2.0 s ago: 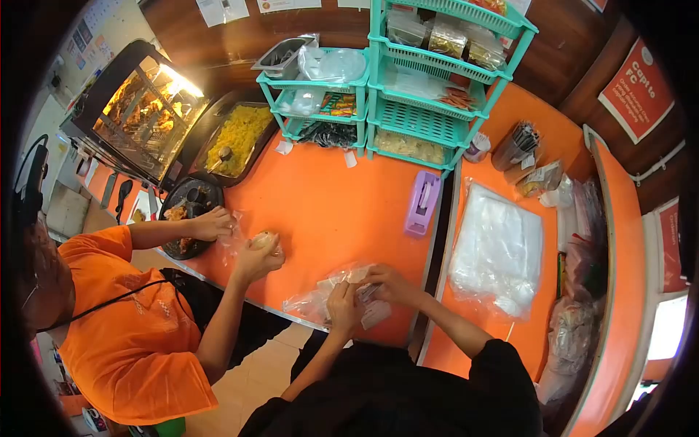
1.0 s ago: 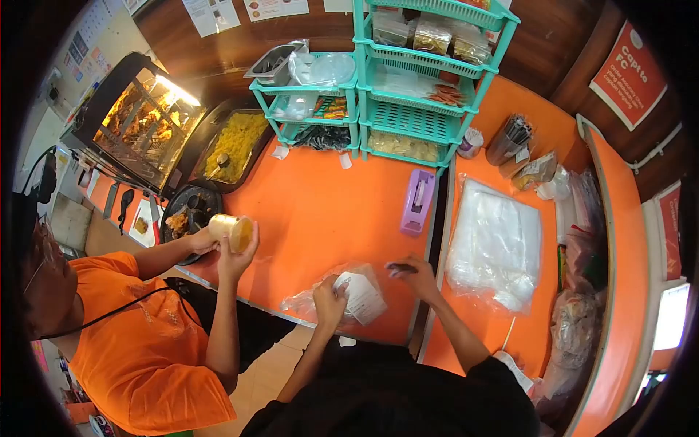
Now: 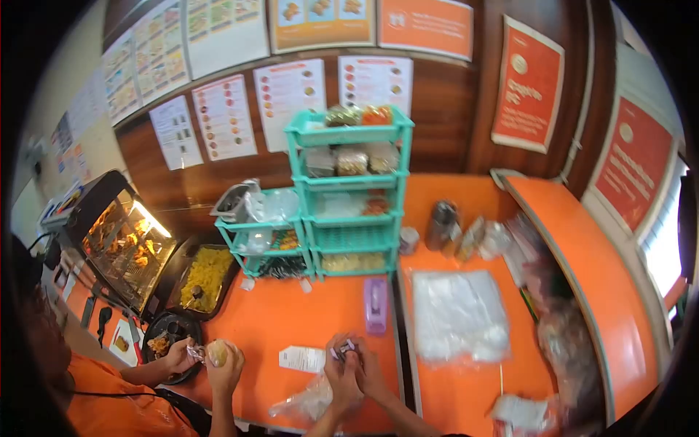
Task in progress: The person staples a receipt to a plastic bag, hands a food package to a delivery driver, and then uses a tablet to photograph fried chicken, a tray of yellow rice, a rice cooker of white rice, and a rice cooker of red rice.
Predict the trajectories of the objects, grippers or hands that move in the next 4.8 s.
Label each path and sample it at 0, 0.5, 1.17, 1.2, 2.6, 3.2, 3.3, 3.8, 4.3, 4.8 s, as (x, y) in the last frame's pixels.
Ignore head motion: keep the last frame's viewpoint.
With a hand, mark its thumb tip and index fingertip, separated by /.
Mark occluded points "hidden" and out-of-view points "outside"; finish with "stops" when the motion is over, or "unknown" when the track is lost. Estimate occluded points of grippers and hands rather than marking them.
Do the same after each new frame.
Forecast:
purple and metal stapler: (345, 351) outside hidden hidden hidden hidden hidden hidden hidden hidden
left hand: (335, 342)/(346, 339) outside unknown
right hand: (353, 349)/(351, 342) outside unknown

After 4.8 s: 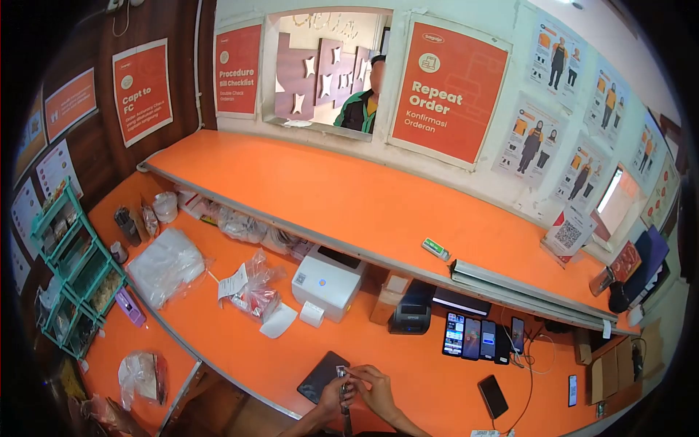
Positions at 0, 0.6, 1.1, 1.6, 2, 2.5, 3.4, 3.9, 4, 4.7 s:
purple and metal stapler: (345, 402) (312, 393) (231, 376) (188, 386) (189, 382) (198, 373) (216, 358) (210, 347) (207, 346) (198, 345)
small strip of staples: (385, 360) (377, 373) stops
left hand: (347, 377)/(350, 383) (309, 366)/(321, 374) (231, 350)/(237, 354) (177, 368)/(179, 368) (179, 368)/(182, 365) (191, 348)/(199, 349) (215, 333)/(223, 338) (213, 329)/(217, 328) (211, 329)/(213, 327) (200, 320)/(205, 320)
right hand: (356, 379)/(351, 371) (320, 377)/(316, 372) (231, 362)/(227, 354) (180, 373)/(176, 368) (177, 372)/(175, 368) (193, 351)/(190, 348) (214, 337)/(213, 324) (237, 293)/(241, 275) (246, 280)/(247, 253) (250, 286)/(244, 276)

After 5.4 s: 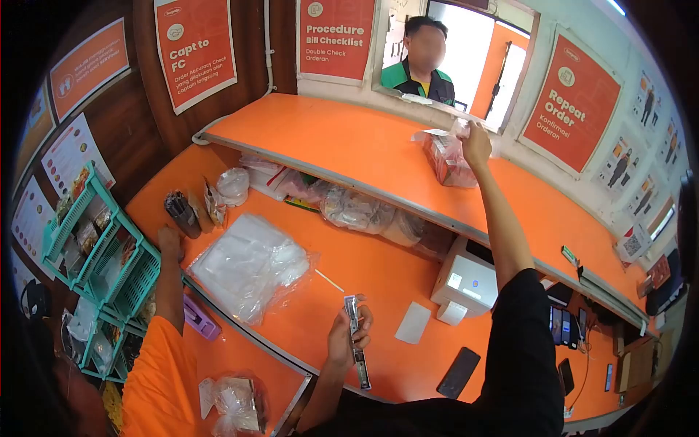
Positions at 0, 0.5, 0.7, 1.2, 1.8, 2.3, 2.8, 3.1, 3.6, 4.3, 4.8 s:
purple and metal stapler: (357, 342) (417, 348) (454, 360) (501, 385) (513, 379) (487, 373) (477, 374) (481, 371) (488, 371) (482, 376) (498, 344)
left hand: (344, 306)/(364, 300) (409, 313)/(422, 306) (451, 324)/(462, 321) (505, 346)/(513, 350) (516, 349)/(518, 354) (491, 338)/(496, 343) (480, 335)/(488, 342) (482, 335)/(492, 336) (485, 338)/(495, 339) (484, 340)/(493, 345) (498, 335)/(499, 333)
right hand: (460, 138)/(469, 124) (423, 326)/(426, 319) (464, 338)/(468, 331) (507, 365)/(512, 358) (519, 361)/(523, 358) (496, 356)/(500, 349) (487, 355)/(490, 350) (497, 351)/(504, 340) (498, 353)/(503, 348) (489, 364)/(493, 352) (496, 351)/(507, 339)

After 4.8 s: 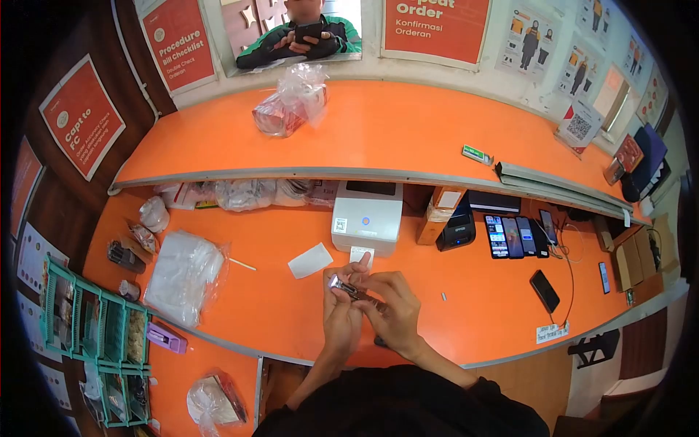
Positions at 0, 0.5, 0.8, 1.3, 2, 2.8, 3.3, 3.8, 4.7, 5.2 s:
purple and metal stapler: (352, 292) (353, 288) (351, 282) (356, 281) (360, 282) (421, 310) (488, 356) (487, 359) (483, 362) (479, 362)
left hand: (335, 283)/(349, 278) (343, 290)/(352, 281) (353, 279)/(355, 274) (362, 279)/(362, 278) (332, 271)/(344, 267) (304, 263)/(334, 236) (329, 282)/(335, 267) (380, 274)/(382, 262) (395, 283)/(396, 271) (422, 299)/(422, 288)
right hand: (361, 299)/(367, 284) (361, 291)/(366, 286) (366, 284)/(370, 274) (366, 291)/(369, 280) (374, 303)/(383, 282) (427, 307)/(431, 273) (497, 350)/(503, 348) (486, 372)/(488, 374) (482, 372)/(473, 378) (478, 372)/(468, 378)

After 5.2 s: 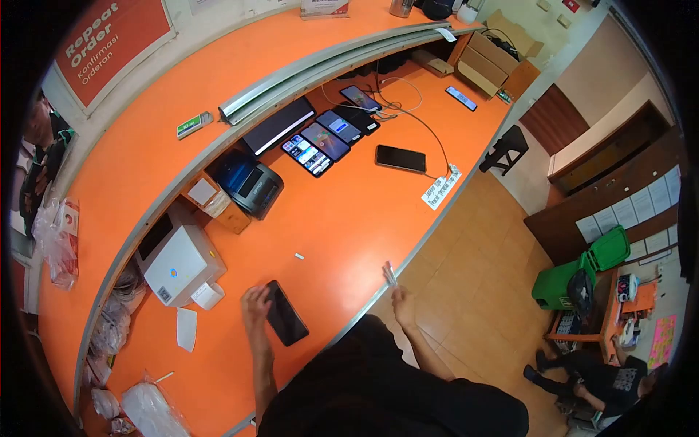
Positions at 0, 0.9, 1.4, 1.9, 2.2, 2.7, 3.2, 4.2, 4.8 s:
purple and metal stapler: (390, 276) (336, 293) (333, 293) (342, 305) (343, 312) (338, 317) (295, 314) (279, 343) (265, 352)
small strip of staples: (299, 256) (299, 256) (299, 256) (299, 256) (299, 256) (299, 256) (299, 256) hidden (251, 339)
left hand: (261, 302)/(257, 287) (324, 287)/(321, 287) (328, 281)/(315, 260) (337, 295)/(339, 278) (336, 303)/(335, 282) (330, 307)/(327, 285) (275, 300)/(275, 288) (246, 326)/(259, 316) (226, 335)/(238, 320)
right hand: (397, 286)/(394, 297) (347, 296)/(341, 317) (344, 296)/(343, 319) (351, 302)/(357, 329) (357, 287)/(351, 275) (339, 296)/(333, 292) (335, 315)/(326, 311) (294, 257)/(292, 251) (251, 336)/(229, 322)

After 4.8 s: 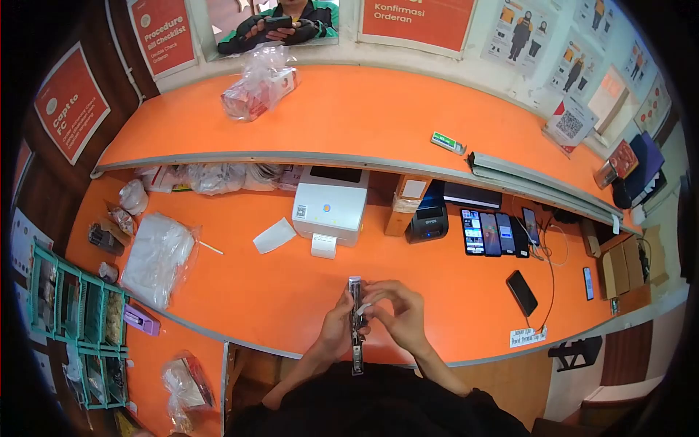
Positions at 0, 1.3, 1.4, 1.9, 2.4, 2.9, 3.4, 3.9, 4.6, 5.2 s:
purple and metal stapler: (356, 326) (330, 334) (331, 334) (311, 331) (315, 336) (306, 346) (275, 338) (191, 338) (172, 348) (167, 366)
white paper receipt: hidden (166, 399) (166, 399) (166, 399) (166, 399) (166, 399) (166, 399) (138, 395) (145, 394) (133, 388)
clear plastic bag with brown food package: (187, 386) (187, 386) (187, 386) (187, 386) (187, 386) (187, 386) (187, 386) (187, 386) (159, 400) (165, 398)
left hand: (345, 288)/(363, 289) (320, 296)/(340, 296) (323, 297)/(341, 297) (299, 296)/(317, 294) (295, 322)/(296, 320) (292, 335)/(295, 333) (252, 353)/(226, 349) (167, 376)/(149, 378) (168, 381)/(165, 381) (175, 378)/(169, 379)
right hand: (370, 307)/(369, 285) (342, 308)/(327, 291) (338, 308)/(322, 291) (327, 323)/(308, 306) (318, 333)/(312, 317) (310, 335)/(295, 315) (274, 310)/(260, 331) (184, 323)/(192, 341) (180, 359)/(174, 354) (171, 370)/(168, 371)

